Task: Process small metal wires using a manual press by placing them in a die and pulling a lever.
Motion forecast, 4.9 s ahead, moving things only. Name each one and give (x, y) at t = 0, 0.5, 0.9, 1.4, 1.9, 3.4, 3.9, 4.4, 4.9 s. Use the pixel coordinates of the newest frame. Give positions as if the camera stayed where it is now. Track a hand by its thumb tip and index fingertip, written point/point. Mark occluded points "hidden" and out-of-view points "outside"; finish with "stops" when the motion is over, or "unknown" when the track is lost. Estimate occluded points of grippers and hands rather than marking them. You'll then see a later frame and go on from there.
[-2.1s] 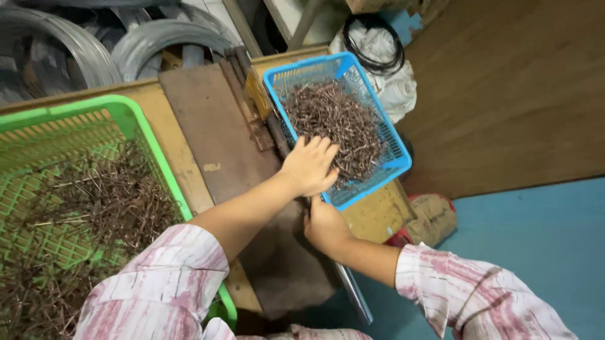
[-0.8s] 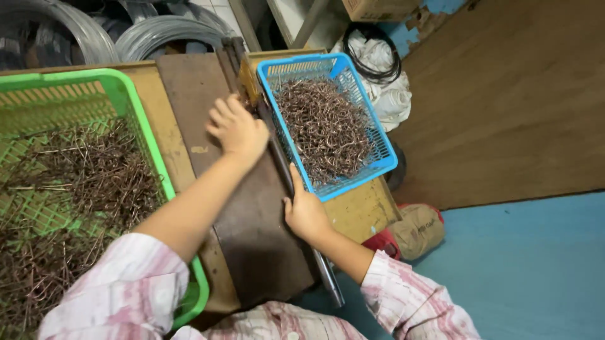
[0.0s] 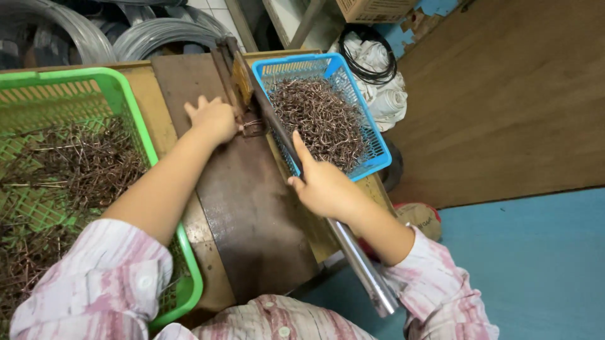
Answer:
metal press lever: (295, 161) (284, 175) (284, 174) (284, 175) (282, 168) (285, 161) stops
small copper wire loop: (250, 124) (261, 135) (251, 161) hidden hidden hidden hidden hidden hidden
left hand: (238, 126)/(235, 122) (254, 155)/(252, 149) (236, 174)/(229, 166) (280, 159)/(250, 77) (252, 184)/(232, 121) (88, 171)/(72, 139) (78, 156)/(78, 138) (84, 161)/(92, 140) (105, 161)/(70, 128)
right hand: (291, 183)/(295, 132) (283, 204)/(291, 164) (284, 204)/(291, 167) (285, 202)/(293, 165) (283, 200)/(293, 162) (287, 188)/(288, 154) stops

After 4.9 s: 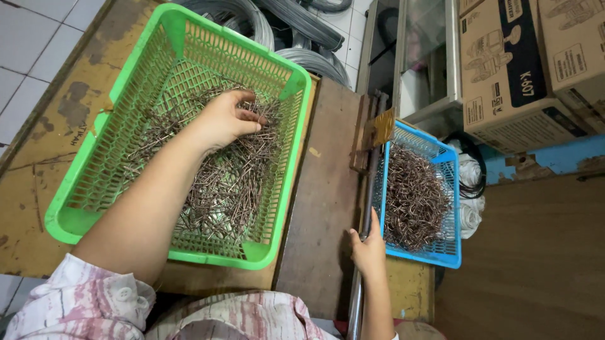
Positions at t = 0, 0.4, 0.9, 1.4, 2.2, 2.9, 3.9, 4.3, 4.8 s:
metal press lever: (367, 212) (367, 212) (367, 212) (379, 216) (396, 217) (388, 218) (370, 227) stops
small copper wire loop: hidden hidden (285, 127) (352, 150) (360, 144) (366, 149) (373, 151) (373, 151) hidden
left hand: (259, 130)/(252, 95) (259, 124)/(265, 113) (269, 136)/(273, 130) (336, 152)/(337, 150) (351, 144)/(355, 142) (359, 148)/(364, 146) (408, 203)/(419, 192) (399, 226)/(413, 206) (395, 226)/(414, 207)
right hand: (353, 232)/(371, 210) (350, 230)/(369, 207) (350, 233)/(374, 205) (362, 239)/(383, 208) (383, 247)/(401, 212) (373, 246)/(390, 214) (359, 242)/(370, 232) (361, 243)/(374, 232) (359, 240)/(368, 236)

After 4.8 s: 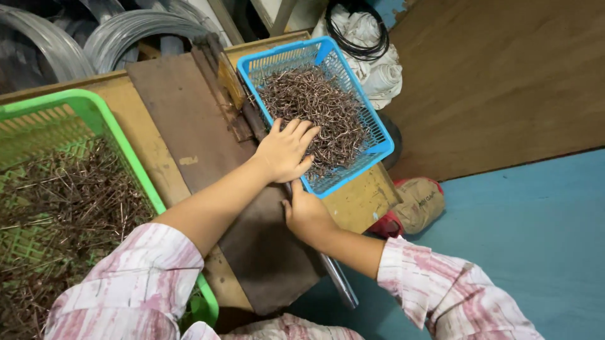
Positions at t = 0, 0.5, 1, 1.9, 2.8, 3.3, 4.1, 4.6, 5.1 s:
metal press lever: (284, 179) (283, 179) (286, 185) (301, 161) (285, 178) (288, 176) (281, 173) (285, 169) (286, 170)
left hand: (311, 159)/(315, 128) (309, 160)/(318, 123) (310, 157)/(310, 125) (240, 143)/(240, 139) (257, 177)/(256, 163) (270, 184)/(256, 126) (149, 241)/(77, 186) (88, 214)/(99, 199) (94, 239)/(97, 221)
right hand: (284, 202)/(292, 190) (287, 203)/(294, 190) (287, 202)/(293, 188) (308, 194)/(304, 141) (292, 213)/(291, 172) (294, 212)/(292, 171) (287, 203)/(289, 164) (291, 197)/(290, 160) (292, 195)/(289, 159)

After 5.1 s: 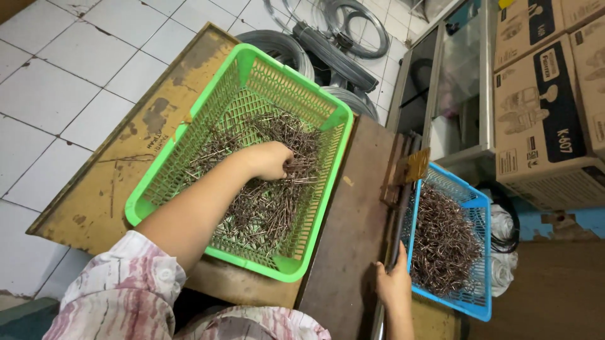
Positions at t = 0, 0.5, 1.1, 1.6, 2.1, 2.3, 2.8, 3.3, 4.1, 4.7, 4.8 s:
metal press lever: (393, 247) (394, 250) (394, 250) (394, 250) (395, 247) (394, 248) (399, 247) (427, 246) (421, 248) (413, 248) (411, 248)
small copper wire loop: hidden hidden hidden hidden (310, 146) (307, 143) (362, 156) (386, 172) (396, 181) (403, 180) (403, 180)
left hand: (278, 176)/(285, 169) (287, 177)/(291, 167) (302, 151)/(304, 149) (294, 148)/(298, 137) (305, 154)/(306, 150) (304, 154)/(305, 148) (341, 165)/(345, 163) (370, 176)/(370, 171) (387, 175)/(395, 175) (391, 176)/(399, 177) (392, 177)/(399, 176)
right hand: (382, 268)/(402, 242) (381, 269)/(403, 244) (381, 269)/(402, 244) (381, 269)/(403, 245) (381, 267)/(402, 243) (379, 266)/(402, 243) (381, 267)/(404, 240) (411, 272)/(431, 238) (407, 279)/(430, 243) (400, 275)/(422, 244) (398, 276)/(421, 245)

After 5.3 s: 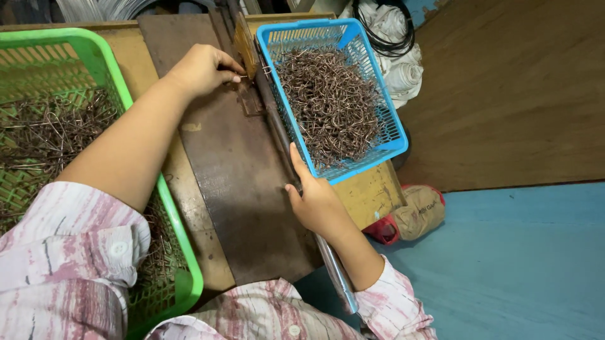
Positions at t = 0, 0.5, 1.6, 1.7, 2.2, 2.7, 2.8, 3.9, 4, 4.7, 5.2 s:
metal press lever: (288, 156) (290, 160) (291, 158) (289, 161) (289, 163) (289, 159) (287, 157) (305, 139) (307, 137) (309, 138) (300, 155)
small copper wire loop: (249, 76) (267, 71) hidden hidden hidden hidden hidden hidden hidden (245, 82) (257, 112)
left hand: (234, 80)/(242, 73) (259, 66)/(247, 25) (322, 140)/(332, 107) (322, 142)/(332, 109) (325, 142)/(334, 108) (292, 103)/(294, 81) (269, 85)/(262, 62) (233, 76)/(230, 70) (233, 76)/(226, 71) (235, 85)/(230, 81) (237, 119)/(236, 113)
right hand: (293, 192)/(295, 144) (291, 190)/(299, 164) (293, 183)/(300, 172) (292, 183)/(299, 172) (293, 184)/(299, 173) (286, 183)/(297, 160) (287, 186)/(297, 153) (308, 174)/(310, 120) (311, 171)/(314, 117) (314, 173)/(315, 118) (297, 186)/(305, 140)

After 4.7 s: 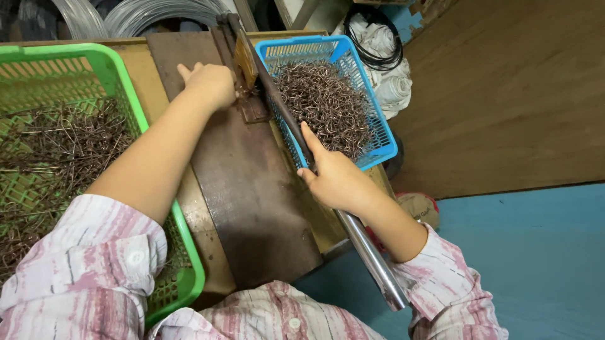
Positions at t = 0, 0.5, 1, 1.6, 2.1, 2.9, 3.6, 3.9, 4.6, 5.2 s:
metal press lever: (302, 142) (294, 159) (285, 167) (283, 164) (283, 166) (280, 163) stops
small copper wire loop: (241, 93) (252, 120) (266, 120) (285, 121) hidden hidden hidden hidden hidden hidden
left hand: (232, 96)/(227, 92) (234, 127)/(233, 122) (251, 132)/(250, 124) (279, 124)/(279, 118) (250, 133)/(237, 133) (255, 131)/(231, 74) (147, 201)/(81, 159) (129, 210)/(83, 165) (66, 190)/(78, 171) (41, 171)/(49, 153)
right hand: (306, 174)/(306, 124) (292, 188)/(298, 144) (285, 195)/(292, 156) (285, 196)/(288, 159) (284, 196)/(289, 159) (284, 194)/(290, 156) (282, 194)/(288, 155) (283, 194)/(287, 156) (280, 194)/(286, 154) (275, 195)/(281, 156)

